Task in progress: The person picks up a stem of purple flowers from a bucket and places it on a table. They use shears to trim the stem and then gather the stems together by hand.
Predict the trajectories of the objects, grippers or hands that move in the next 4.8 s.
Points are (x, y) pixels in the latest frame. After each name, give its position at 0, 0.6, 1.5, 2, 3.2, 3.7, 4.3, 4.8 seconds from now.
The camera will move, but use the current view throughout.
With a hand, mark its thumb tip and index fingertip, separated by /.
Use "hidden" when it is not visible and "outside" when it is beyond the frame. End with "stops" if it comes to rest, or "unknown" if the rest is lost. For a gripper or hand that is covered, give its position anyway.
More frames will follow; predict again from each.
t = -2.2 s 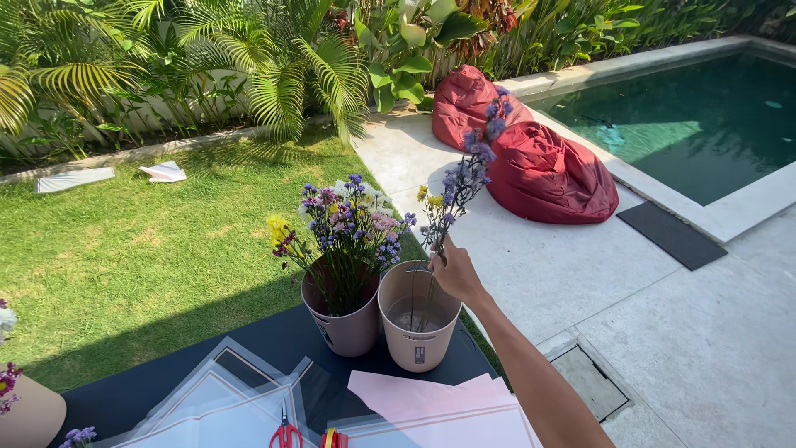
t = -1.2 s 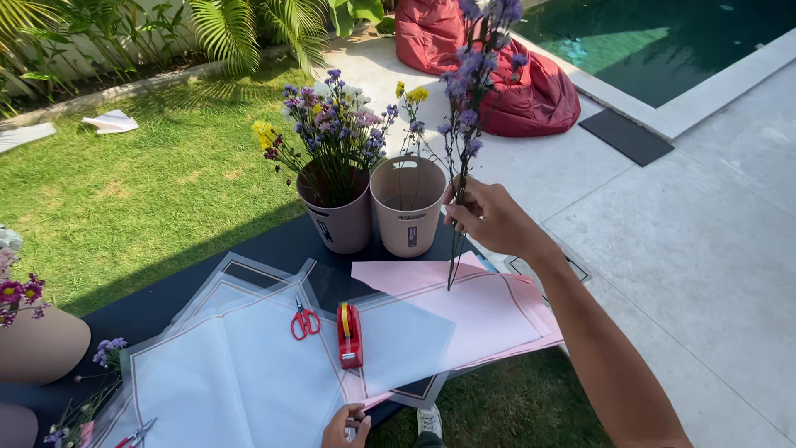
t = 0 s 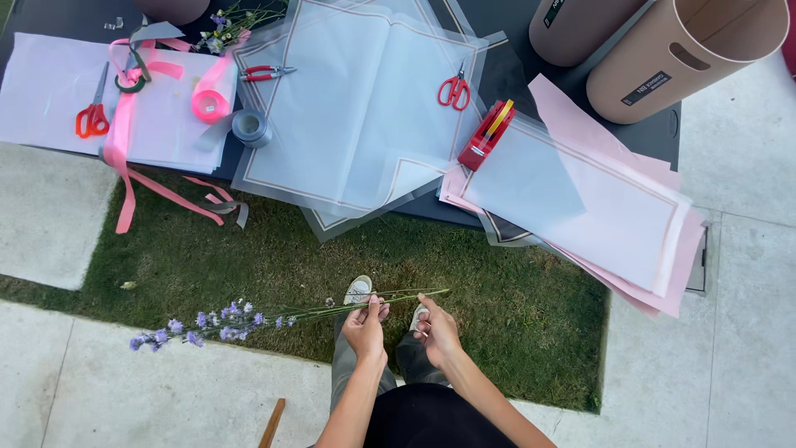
purple flower stem: (267, 317) (274, 342) (169, 225) (140, 219) (18, 202) (19, 179) (113, 129) (244, 114)
red-handled pruning shears: (266, 73) (266, 73) (266, 73) (266, 73) (266, 73) (266, 73) (268, 72) (286, 95)
left hand: (374, 299)/(374, 297) (369, 312)/(366, 310) (300, 263)/(302, 257) (281, 249)/(279, 241) (174, 192)/(167, 192) (165, 165)/(158, 169) (196, 188)/(196, 187) (223, 196)/(225, 190)
right hand: (421, 300)/(420, 301) (416, 304)/(421, 312) (367, 283)/(364, 281) (344, 265)/(344, 265) (332, 247)/(334, 254) (274, 77)/(285, 104) (275, 74)/(281, 95) (288, 102)/(298, 117)

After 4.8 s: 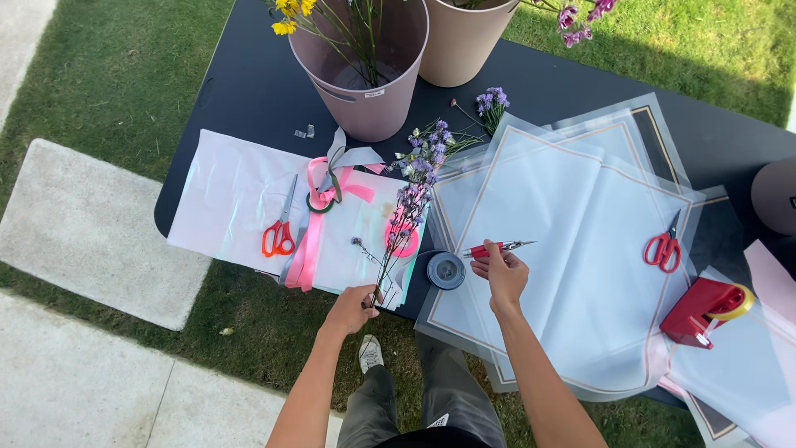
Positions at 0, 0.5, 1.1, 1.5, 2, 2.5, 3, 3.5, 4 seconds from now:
purple flower stem: (404, 218) (409, 226) (388, 257) (383, 264) (389, 249) (406, 226) (416, 227) (293, 245) (218, 296)
red-handled pruning shears: (498, 249) (429, 317) (359, 368) (364, 377) (357, 382) (415, 374) (427, 369) (412, 397) (404, 435)
left hand: (377, 307)/(378, 299) (379, 316)/(375, 304) (358, 368)/(363, 360) (348, 373)/(359, 360) (346, 360)/(357, 373) (371, 313)/(361, 304) (382, 316)/(382, 316) (365, 368)/(360, 367) (332, 365)/(328, 362)
right hand: (485, 244)/(485, 252) (441, 302)/(423, 297) (412, 308)/(372, 339) (421, 311)/(367, 343) (364, 349)/(344, 348) (412, 351)/(403, 362) (416, 351)/(407, 363) (409, 374)/(401, 385) (396, 420)/(414, 429)

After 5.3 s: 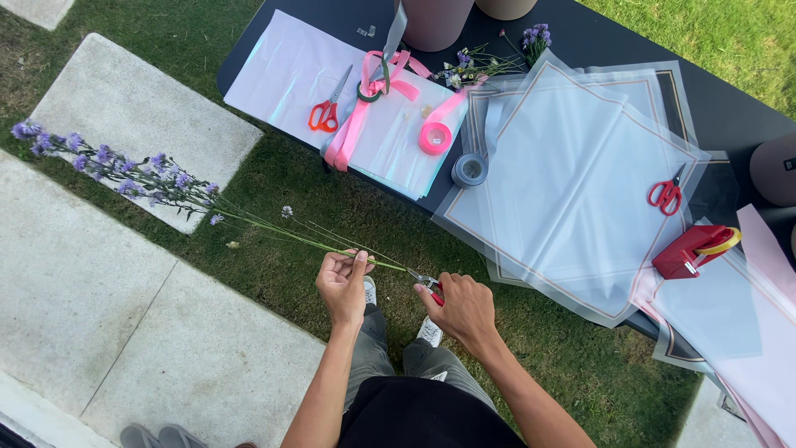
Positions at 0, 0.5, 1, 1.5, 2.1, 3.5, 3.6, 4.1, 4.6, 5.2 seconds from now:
purple flower stem: (199, 199) (198, 200) (266, 178) (362, 165) (390, 159) (408, 128) (407, 125) (441, 119) (462, 109) (408, 109)
red-handled pruning shears: (429, 286) (426, 283) (433, 273) (423, 243) (434, 250) (425, 210) (416, 221) (421, 216) (444, 208) (441, 239)
left hand: (362, 254)/(357, 253) (365, 254)/(360, 253) (365, 264)/(366, 262) (395, 286)/(395, 276) (376, 277)/(386, 267) (354, 235)/(380, 215) (352, 229)/(380, 210) (375, 210)/(403, 194) (392, 205)/(421, 189) (396, 233)/(400, 215)
right hand: (421, 290)/(445, 299) (416, 288)/(441, 300) (414, 280)/(426, 292) (391, 262)/(401, 249) (419, 249)/(412, 253) (423, 204)/(404, 209) (429, 205)/(400, 222) (438, 194)/(406, 225) (454, 192)/(432, 223) (420, 239)/(421, 244)

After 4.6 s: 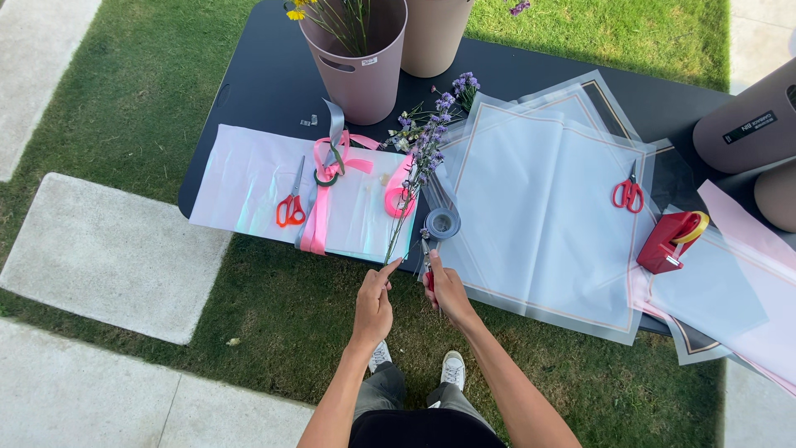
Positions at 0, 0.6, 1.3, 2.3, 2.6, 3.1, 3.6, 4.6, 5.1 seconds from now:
purple flower stem: (418, 177) (368, 186) (284, 229) (238, 250) (227, 261) (279, 246) (342, 229) (423, 188) (342, 221)
red-handled pruning shears: (428, 270) (434, 299) (428, 328) (427, 324) (426, 323) (427, 332) (457, 313) (499, 222) (445, 288)
left hand: (378, 283)/(401, 260) (389, 306)/(388, 287) (387, 307)/(386, 301) (388, 307)/(388, 304) (389, 308)/(389, 304) (388, 319)/(389, 314) (406, 326)/(408, 320) (455, 286)/(458, 278) (408, 307)/(407, 300)
right hand: (433, 252)/(421, 287) (414, 305)/(416, 308) (418, 333)/(435, 338) (418, 332)/(443, 339) (417, 330)/(441, 339) (419, 337)/(444, 349) (444, 321)/(447, 323) (506, 239)/(507, 231) (443, 300)/(441, 297)

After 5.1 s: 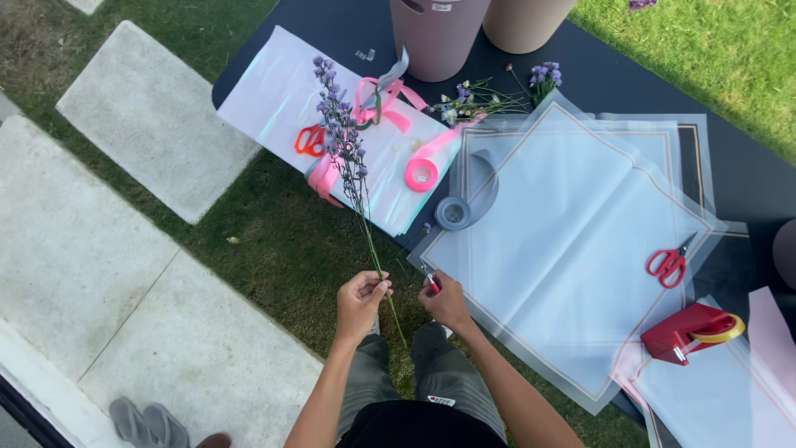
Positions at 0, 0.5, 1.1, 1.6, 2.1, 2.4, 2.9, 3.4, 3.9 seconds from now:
purple flower stem: (353, 174) (275, 196) (257, 176) (251, 186) (229, 186) (199, 198) (196, 200) (173, 229) (177, 240)
red-handled pruning shears: (432, 280) (361, 273) (343, 266) (362, 256) (370, 301) (382, 324) stops
left hand: (383, 285)/(386, 277) (343, 294)/(338, 289) (334, 292)/(328, 289) (329, 283)/(327, 278) (337, 288)/(331, 281) (341, 292)/(336, 286) (343, 292)/(337, 286) (344, 293)/(337, 287) (345, 298)/(340, 293)
right hand: (424, 291)/(424, 287) (340, 288)/(351, 280) (328, 287)/(331, 274) (340, 273)/(346, 263) (353, 302)/(369, 301) (363, 325)/(388, 316) (371, 323)/(397, 321) (370, 324)/(401, 338) (371, 325)/(404, 340)

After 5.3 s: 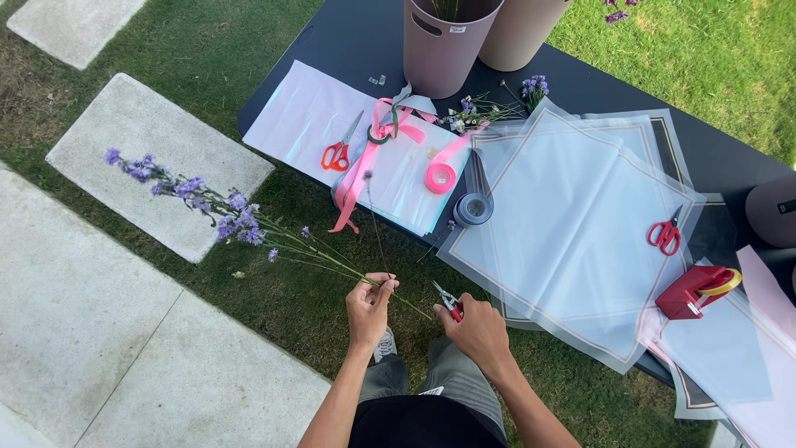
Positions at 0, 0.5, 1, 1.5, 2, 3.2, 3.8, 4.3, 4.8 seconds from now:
purple flower stem: (255, 230) (300, 199) (298, 191) (380, 186) (390, 205) (382, 210) (301, 232) (323, 197) (357, 180)
red-handled pruning shears: (450, 304) (437, 259) (432, 263) (449, 269) (444, 272) (439, 279) (414, 287) (411, 291) (411, 270)
left hand: (392, 280)/(393, 279) (401, 286)/(408, 287) (398, 277)/(403, 277) (419, 275)/(425, 274) (415, 282)/(420, 281) (416, 278)/(418, 276) (388, 282)/(383, 276) (373, 274)/(379, 266) (387, 266)/(395, 265)
right hand: (436, 307)/(460, 319) (406, 264)/(419, 260) (417, 262)/(418, 274) (443, 259)/(439, 283) (437, 266)/(439, 290) (423, 291)/(428, 290) (403, 304)/(405, 295) (394, 308)/(398, 300) (400, 266)/(409, 283)

